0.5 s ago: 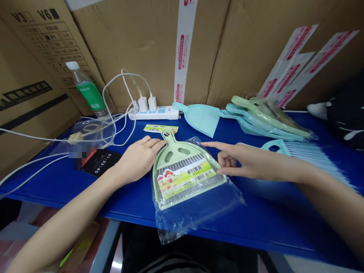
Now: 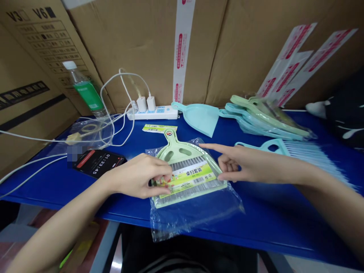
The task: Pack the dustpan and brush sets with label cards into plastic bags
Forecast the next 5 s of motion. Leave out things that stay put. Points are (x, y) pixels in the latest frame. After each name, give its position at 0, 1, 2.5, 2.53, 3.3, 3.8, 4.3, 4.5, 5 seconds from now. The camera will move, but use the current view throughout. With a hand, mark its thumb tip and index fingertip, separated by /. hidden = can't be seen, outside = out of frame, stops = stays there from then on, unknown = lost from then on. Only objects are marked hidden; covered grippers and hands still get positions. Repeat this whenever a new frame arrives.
green dustpan and brush set in clear bag: (185, 173) (186, 172) (188, 163) stops
left hand: (172, 190)/(164, 186) (169, 212)/(161, 190) (162, 182)/(159, 190) (162, 182)/(160, 190) (168, 182)/(171, 189) (166, 184)/(182, 190) (167, 189)/(178, 192) stops
right hand: (215, 178)/(195, 145) (219, 192)/(195, 146) (218, 187)/(200, 141) (218, 187)/(200, 141) (217, 187)/(194, 162) (205, 189)/(193, 194) (201, 183)/(192, 195) (201, 184)/(194, 196) (200, 185)/(195, 197)

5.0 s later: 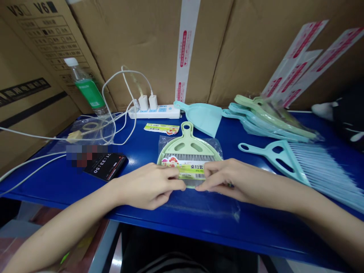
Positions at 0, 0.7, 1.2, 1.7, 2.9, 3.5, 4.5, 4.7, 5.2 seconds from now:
left hand: (168, 189)/(178, 193) (169, 189)/(179, 193) (169, 190)/(179, 193) (169, 190)/(178, 193) (170, 183)/(177, 187) (170, 180)/(176, 184) (170, 180)/(176, 185) (169, 180)/(176, 185) (174, 205)/(175, 187)
right hand: (203, 187)/(198, 198) (202, 185)/(195, 195) (202, 187)/(188, 195) (201, 187)/(195, 198) (208, 184)/(191, 192) (206, 183)/(191, 190) (204, 182)/(198, 194) (204, 182)/(203, 195) (204, 197)/(197, 191)

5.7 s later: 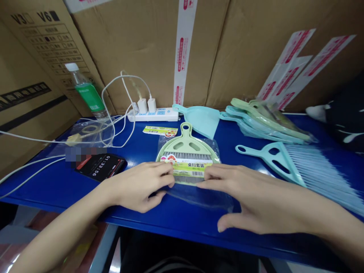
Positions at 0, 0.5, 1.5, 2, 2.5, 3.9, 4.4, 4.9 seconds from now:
left hand: (162, 191)/(169, 193) (170, 180)/(166, 188) (170, 174)/(164, 180) (170, 183)/(166, 189) (171, 176)/(166, 181) (169, 172)/(185, 174) (165, 172)/(176, 173) (150, 166)/(167, 173)
right hand: (217, 223)/(197, 193) (211, 195)/(204, 195) (209, 177)/(206, 189) (207, 185)/(214, 200) (206, 179)/(213, 192) (214, 176)/(188, 174) (218, 174)/(195, 178) (232, 174)/(211, 185)

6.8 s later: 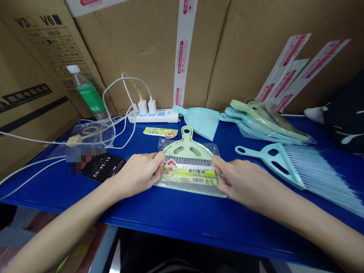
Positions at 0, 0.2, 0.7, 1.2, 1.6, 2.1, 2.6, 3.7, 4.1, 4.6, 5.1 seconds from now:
left hand: (157, 166)/(157, 171) (155, 168)/(156, 172) (155, 168)/(157, 169) (155, 168)/(157, 170) (155, 170)/(157, 172) (156, 174)/(159, 176) (157, 173)/(157, 174) (170, 186)/(183, 184) (163, 183)/(174, 186) (154, 179)/(169, 188) (150, 176)/(164, 188)
right hand: (221, 174)/(217, 175) (222, 175)/(218, 177) (221, 174)/(218, 176) (220, 175)/(218, 176) (223, 178)/(220, 179) (225, 180)/(223, 183) (226, 178)/(230, 185) (200, 191)/(190, 192) (207, 188)/(203, 197) (218, 187)/(227, 201) unknown

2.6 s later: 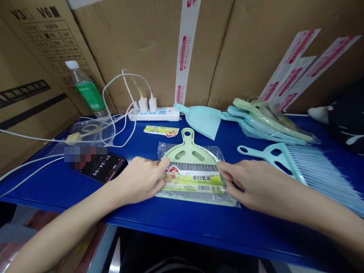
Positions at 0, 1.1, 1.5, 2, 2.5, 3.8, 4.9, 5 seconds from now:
green dustpan and brush set in clear bag: (191, 171) (190, 170) (189, 170) (191, 170) (191, 171) (189, 169) (195, 163) (195, 163)
left hand: (158, 173)/(158, 173) (171, 185)/(184, 184) (164, 183)/(175, 186) (155, 179)/(170, 187) (150, 176)/(165, 187) (154, 176)/(155, 175) (159, 164)/(171, 161) (160, 165)/(171, 162)
right hand: (228, 178)/(233, 185) (202, 191)/(192, 192) (209, 189)/(205, 197) (221, 187)/(229, 202) unknown

